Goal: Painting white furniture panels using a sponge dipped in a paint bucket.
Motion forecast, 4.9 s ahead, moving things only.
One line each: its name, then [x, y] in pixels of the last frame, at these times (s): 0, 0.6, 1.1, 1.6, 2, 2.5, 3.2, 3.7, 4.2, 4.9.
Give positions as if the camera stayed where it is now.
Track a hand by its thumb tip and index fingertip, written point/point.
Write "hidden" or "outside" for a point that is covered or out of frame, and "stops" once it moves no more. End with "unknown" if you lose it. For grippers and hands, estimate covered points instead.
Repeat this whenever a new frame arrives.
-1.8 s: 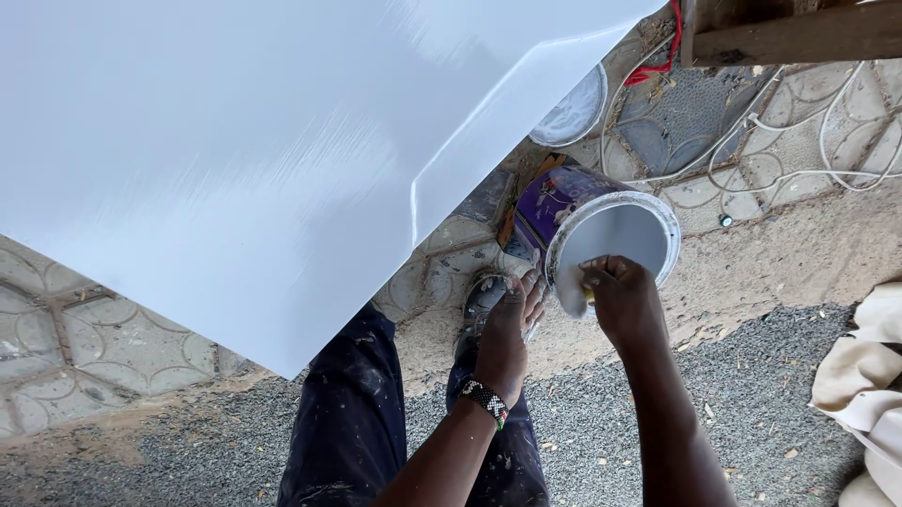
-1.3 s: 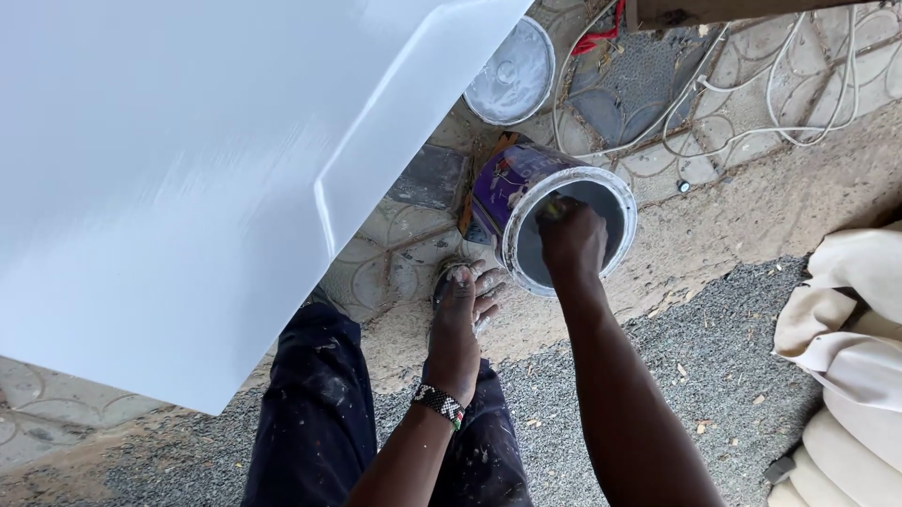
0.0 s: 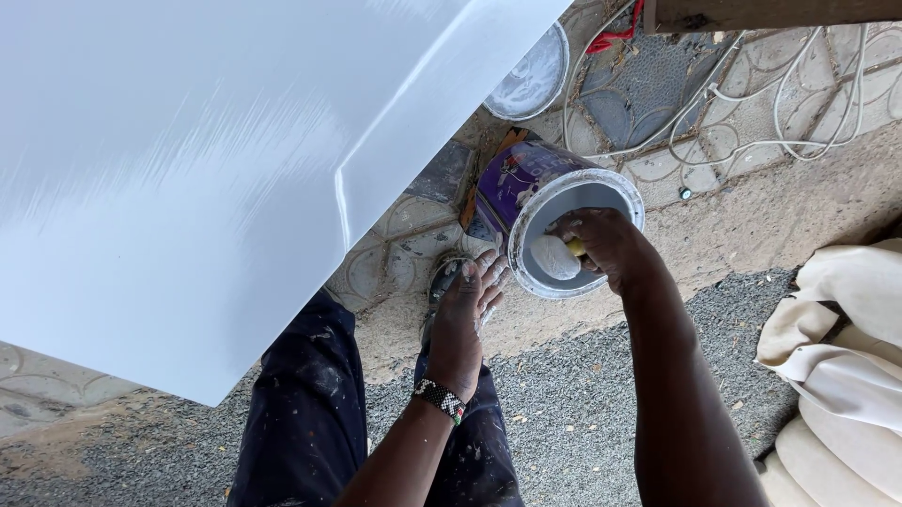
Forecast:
paint-soaked yellow sponge: [558, 256] [561, 256] [551, 252] [565, 262] [567, 256] [594, 246] [562, 241] [600, 264] [556, 178] [491, 1]
left hand: [469, 261]/[494, 249] [466, 262]/[493, 249] [467, 262]/[494, 251] [464, 262]/[493, 251] [465, 259]/[490, 248] [479, 278]/[496, 270] [472, 283]/[485, 263] [501, 298]/[509, 277] outside outside
right hand: [562, 234]/[554, 235] [569, 237]/[566, 240] [561, 241]/[559, 247] [566, 233]/[558, 237] [579, 233]/[569, 233] [603, 247]/[599, 221] [581, 247]/[585, 234] [608, 255]/[589, 256] [628, 161]/[511, 131] outside

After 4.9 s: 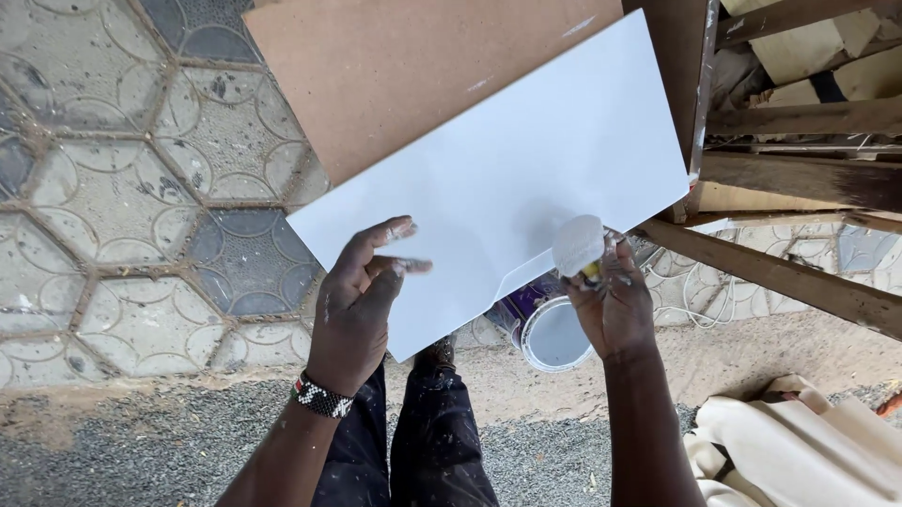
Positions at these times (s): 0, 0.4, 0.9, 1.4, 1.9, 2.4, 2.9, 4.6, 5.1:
paint-soaked yellow sponge: [581, 248] [599, 232] [519, 259] [480, 283] [731, 158] [365, 343] [734, 134] hidden [729, 157]
left hand: [392, 280]/[412, 228] [451, 304]/[478, 313] [434, 301]/[459, 336] [392, 300]/[408, 284] [414, 313]/[435, 297] [313, 306]/[353, 288] [326, 319]/[366, 298] [471, 316]/[512, 314] [521, 323]/[550, 330]
right hand: [609, 250]/[599, 237] [591, 230]/[606, 223] [524, 258]/[530, 267] [479, 284]/[484, 275] [715, 157]/[734, 153] [389, 342]/[381, 330] [713, 130]/[740, 123] unknown

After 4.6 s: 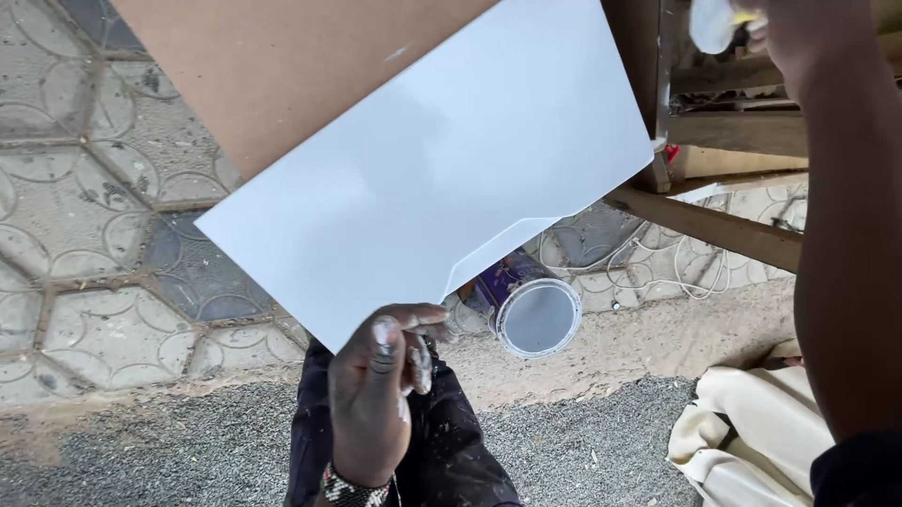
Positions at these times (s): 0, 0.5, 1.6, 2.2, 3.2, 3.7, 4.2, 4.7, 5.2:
paint-soaked yellow sponge: hidden [695, 118] [509, 346] [534, 310] [519, 328] [520, 344] [520, 342] [551, 341] [554, 301]
left hand: [382, 329]/[442, 318] [448, 329]/[492, 330] [401, 358]/[442, 359] [456, 387]/[464, 376] [484, 356]/[480, 339] [477, 339]/[481, 329] [473, 336]/[477, 326] [486, 352]/[491, 336] [364, 319]/[398, 290]

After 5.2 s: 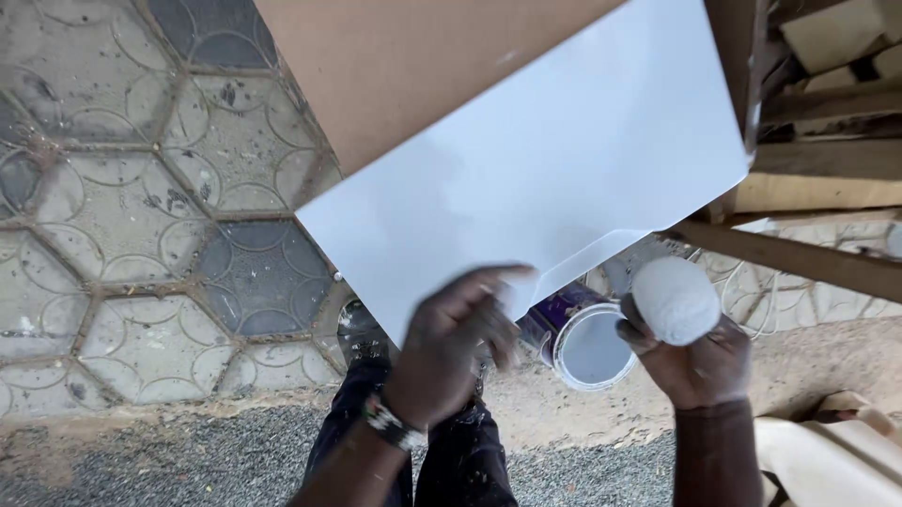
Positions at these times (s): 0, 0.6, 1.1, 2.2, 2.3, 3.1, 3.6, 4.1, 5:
paint-soaked yellow sponge: [675, 299] [613, 143] [571, 123] [364, 218] [410, 190] [594, 87] [708, 24] [447, 197] [602, 79]
left hand: [504, 298]/[532, 273] [430, 65]/[432, 77] [446, 44]/[434, 96] outside/[429, 31] outside/[427, 40] outside/[419, 16] outside/[417, 46] outside/[420, 43] outside/[412, 42]
right hand: [695, 317]/[664, 277] [635, 160]/[616, 131] [589, 110]/[587, 110] [364, 220]/[378, 212] [409, 204]/[419, 202] [304, 287]/[315, 275] [685, 27]/[702, 11] [455, 204]/[466, 205] [586, 105]/[595, 87]

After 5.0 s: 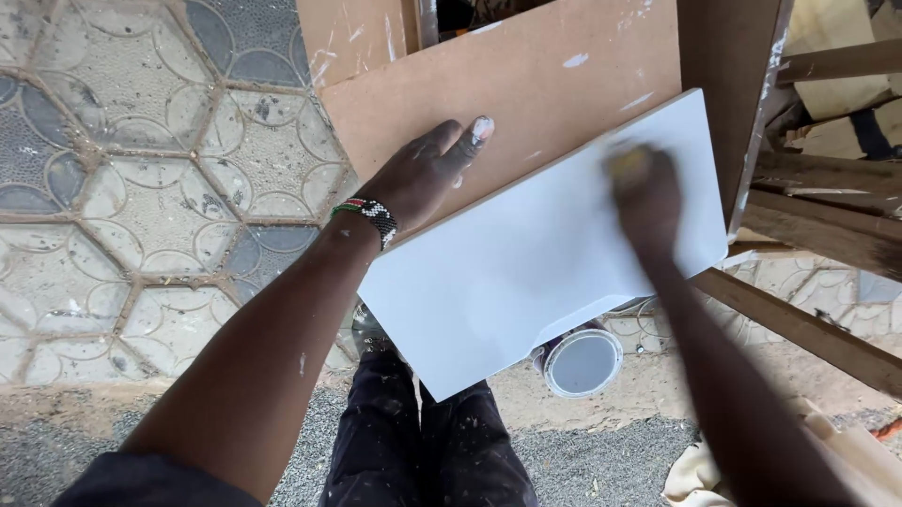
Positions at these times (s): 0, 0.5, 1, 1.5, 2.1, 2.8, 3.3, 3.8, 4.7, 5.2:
paint-soaked yellow sponge: [624, 163] [364, 282] [608, 194] [770, 248] [577, 367] [566, 338] [568, 364] [573, 378] [558, 374] [563, 390]
left hand: [484, 124]/[475, 164] [449, 89]/[454, 156] [436, 148]/[439, 145] [570, 399]/[566, 409] [532, 423]/[534, 418] [539, 413]/[532, 390] [551, 407]/[540, 379] [545, 399]/[538, 373] [544, 398]/[537, 372] [539, 396]/[533, 372]
right hand: [608, 183]/[617, 169] [378, 286]/[382, 282] [604, 199]/[620, 193] [803, 245]/[807, 262] [570, 369]/[579, 362] [562, 348]/[564, 344] [578, 359]/[575, 358] [577, 365]/[570, 364] [573, 366]/[567, 367] [572, 377]/[564, 373]

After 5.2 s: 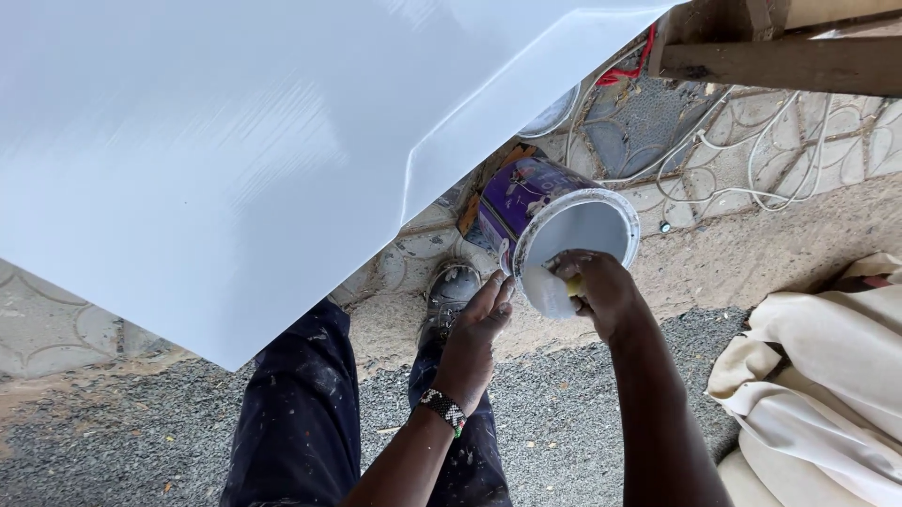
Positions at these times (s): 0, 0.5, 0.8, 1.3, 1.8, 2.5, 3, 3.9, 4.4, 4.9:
paint-soaked yellow sponge: [551, 290] [556, 258] [538, 286] [554, 227] [555, 260] [553, 269] [551, 274] [611, 59] outside [535, 63]
left hand: [507, 306]/[499, 271] [505, 303]/[500, 270] [506, 304]/[500, 271] [495, 300]/[492, 270] [498, 295]/[496, 263] [502, 298]/[498, 265] [514, 310]/[503, 271] outside/[3, 286] outside/[22, 363] outside
right hand: [562, 268]/[551, 265] [567, 261]/[570, 248] [553, 274]/[548, 267] [550, 238]/[556, 232] [572, 240]/[563, 238] [563, 252]/[554, 252] [562, 252]/[552, 254] [725, 55]/outside outside [611, 52]/[595, 3]

